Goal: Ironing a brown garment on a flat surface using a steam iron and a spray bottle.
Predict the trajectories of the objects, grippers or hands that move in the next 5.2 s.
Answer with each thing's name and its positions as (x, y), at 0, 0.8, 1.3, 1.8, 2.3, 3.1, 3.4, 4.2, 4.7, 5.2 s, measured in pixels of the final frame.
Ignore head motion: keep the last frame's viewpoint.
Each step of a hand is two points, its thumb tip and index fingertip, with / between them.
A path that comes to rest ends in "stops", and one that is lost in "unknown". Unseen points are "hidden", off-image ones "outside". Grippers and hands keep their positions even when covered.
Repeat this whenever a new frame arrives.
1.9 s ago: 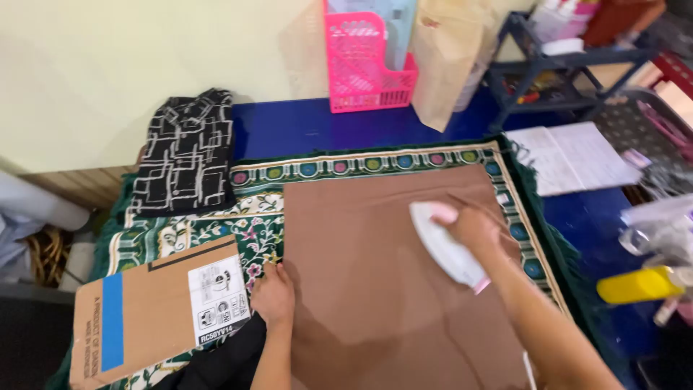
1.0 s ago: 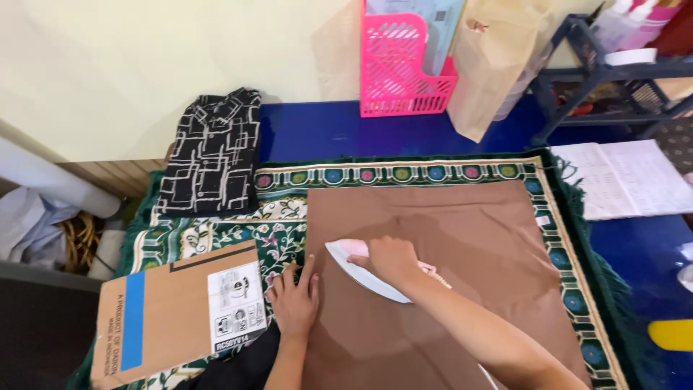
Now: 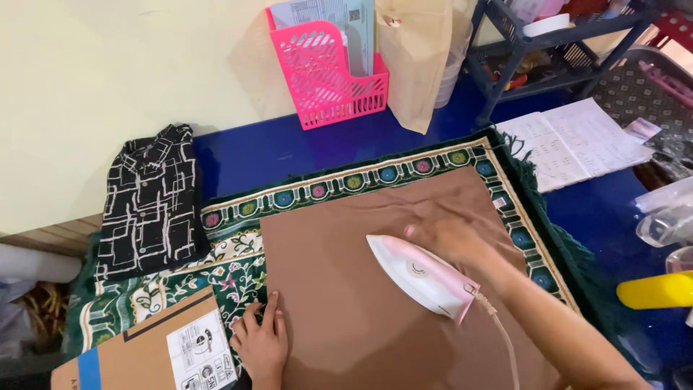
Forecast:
pink and white steam iron: (424, 276) (424, 276) (461, 264) (416, 261) (462, 214) (493, 223) (480, 233) (447, 217) (493, 261) (573, 273)
brown garment: (390, 298) (390, 298) (399, 295) (395, 304) (396, 291) (402, 284) (402, 284) (402, 284) (402, 284) (420, 311)
left hand: (277, 313)/(272, 294) (277, 302)/(274, 284) (288, 237)/(278, 238) (284, 254)/(285, 234) (282, 256)/(278, 230) (360, 201)/(359, 189) (367, 197)/(364, 194) (290, 267)/(281, 248) (291, 258)/(272, 242) (307, 246)/(301, 242)
right hand: (409, 233)/(429, 243) (424, 225)/(431, 223) (454, 248)/(479, 241) (402, 244)/(425, 238) (454, 190)/(477, 188) (488, 198)/(511, 195) (472, 214)/(493, 208) (440, 192)/(462, 187) (487, 239)/(512, 236) (511, 236)/(525, 195)

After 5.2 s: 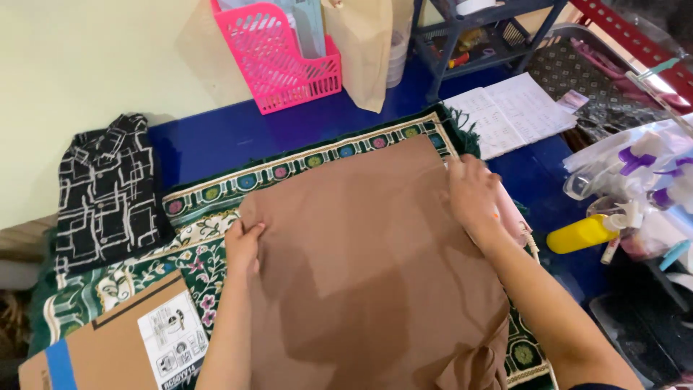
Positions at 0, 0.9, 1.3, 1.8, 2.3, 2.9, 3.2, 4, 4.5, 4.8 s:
brown garment: (368, 271) outside outside (336, 122) (347, 165) (351, 205) (365, 237) stops
yellow spray bottle: (585, 233) (585, 233) (585, 233) (585, 233) (585, 233) (585, 233) (585, 233) (557, 293) outside outside
left hand: (262, 224)/(256, 221) (252, 371)/(249, 367) outside (173, 202)/(176, 202) (180, 253)/(179, 260) (204, 347)/(219, 351) outside (253, 369)/(250, 360) (245, 368)/(242, 361) (246, 364)/(244, 357)
right hand: (442, 196)/(450, 158) outside outside (429, 168)/(418, 137) (450, 180)/(448, 178) (476, 295)/(463, 282) (527, 361)/(511, 344) (539, 260)/(545, 250) outside/(360, 372) outside/(380, 386)

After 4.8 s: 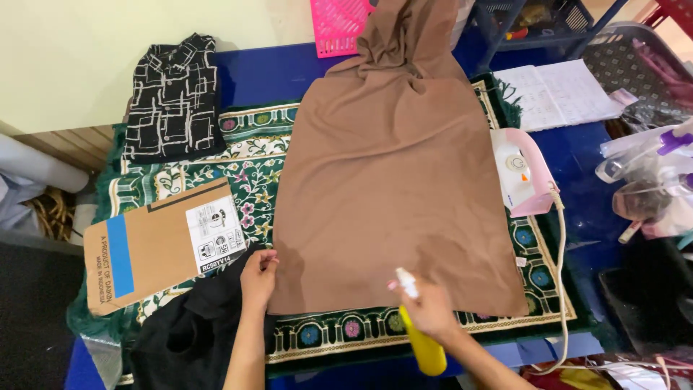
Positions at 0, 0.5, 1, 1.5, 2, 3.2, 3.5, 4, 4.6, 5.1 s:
pink and white steam iron: (522, 171) (522, 171) (522, 171) (522, 171) (522, 171) (402, 254) (469, 184) (384, 283) (454, 262) (427, 238)
yellow spray bottle: (422, 334) (424, 213) (426, 135) (595, 162) (597, 186) stops
left hand: (274, 259)/(272, 253) (269, 216)/(267, 210) (264, 216)/(262, 212) (269, 219)/(263, 211) (280, 239)/(263, 219) (277, 255)/(268, 253) (278, 255)/(268, 253) (274, 253)/(267, 252) (282, 296)/(279, 296) (276, 279)/(276, 295)
right hand: (396, 288)/(395, 282) (405, 161)/(411, 180) (412, 85)/(420, 101) (604, 114)/(619, 108) (624, 158)/(689, 144) (393, 258)/(407, 238) (458, 163)/(486, 169) (371, 293)/(388, 271) (444, 257)/(466, 246) (428, 227)/(449, 229)

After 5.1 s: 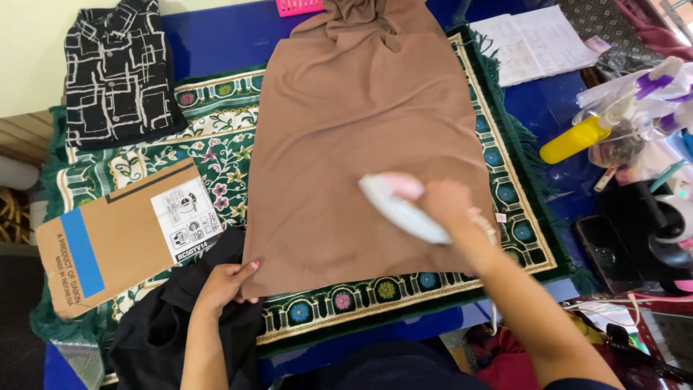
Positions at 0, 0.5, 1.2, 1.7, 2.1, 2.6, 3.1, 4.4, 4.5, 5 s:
pink and white steam iron: (406, 207) (375, 227) (477, 251) (304, 267) (318, 255) (302, 200) (377, 195) (340, 232) (330, 225) (460, 158)
left hand: (256, 265)/(258, 281) (274, 266)/(261, 264) (250, 278)/(246, 281) (245, 281)/(243, 286) (242, 281)/(240, 286) (244, 280)/(243, 286) (249, 281)/(243, 282) (252, 200)/(245, 204) stops
right hand: (406, 196)/(427, 196) (375, 222)/(394, 221) (471, 250)/(483, 231) (290, 283)/(303, 255) (307, 265)/(323, 240) (279, 194)/(303, 178) (365, 190)/(394, 183) (326, 231)/(345, 211) (310, 227)/(327, 205) (449, 129)/(476, 139)

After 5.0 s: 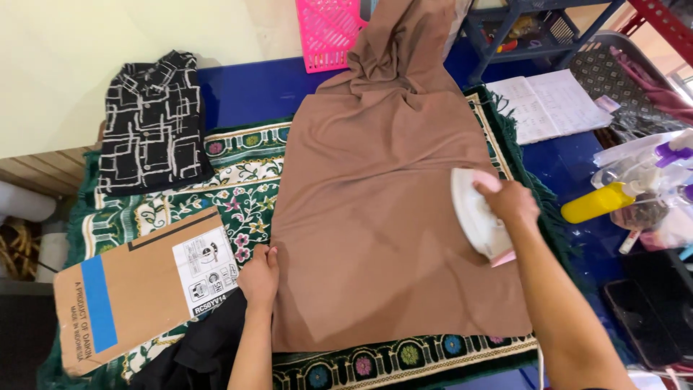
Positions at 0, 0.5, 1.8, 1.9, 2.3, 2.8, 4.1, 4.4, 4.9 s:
pink and white steam iron: (483, 214) (359, 285) (430, 264) (415, 258) (352, 294) (521, 237) (553, 243) (553, 243) (545, 211)
brown garment: (392, 200) (392, 200) (392, 200) (392, 200) (392, 200) (392, 200) (400, 234) (399, 237) (403, 230)
left hand: (274, 249)/(266, 253) (273, 250)/(266, 254) (274, 251)/(267, 256) (274, 251)/(268, 256) (273, 249)/(266, 255) (274, 251)/(266, 255) (273, 336)/(265, 348) (277, 346)/(263, 347) (284, 253)/(275, 258)
right hand: (472, 187)/(498, 196) (342, 287)/(359, 264) (417, 251)/(440, 247) (399, 243)/(421, 237) (331, 298)/(353, 276) (517, 206)/(542, 212) (555, 378)/(572, 382) (547, 300)/(573, 303) (539, 206)/(573, 201)

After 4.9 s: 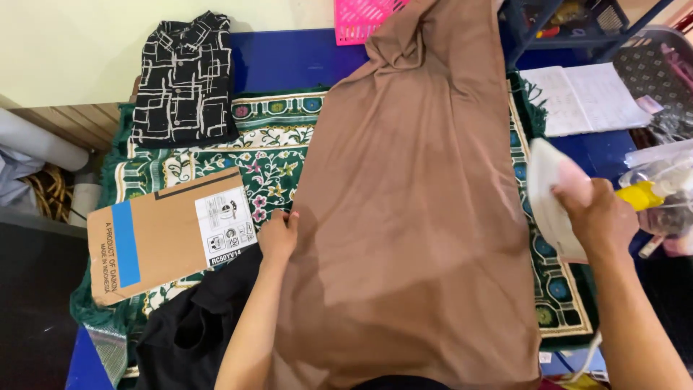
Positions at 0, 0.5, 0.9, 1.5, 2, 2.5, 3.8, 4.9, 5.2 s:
pink and white steam iron: (560, 199) (371, 257) (395, 152) (347, 177) (332, 217) (336, 145) (372, 214) (398, 280) (464, 242)
brown garment: (414, 206) (405, 174) (400, 148) stops
left hand: (296, 215)/(286, 220) (288, 192)/(281, 196) (307, 165)/(309, 151) (290, 153)/(294, 128) (278, 251)/(266, 231) (287, 241)/(276, 240) (285, 233)/(267, 217) (299, 199)/(276, 184) (293, 204)/(280, 204)
right hand: (554, 193)/(590, 192) (352, 274)/(364, 254) (371, 136)/(399, 134) (327, 173)/(341, 159) (313, 227)/(320, 204) (312, 138)/(334, 128) (356, 213)/(369, 190) (380, 292)/(391, 267) (457, 224)/(482, 226)

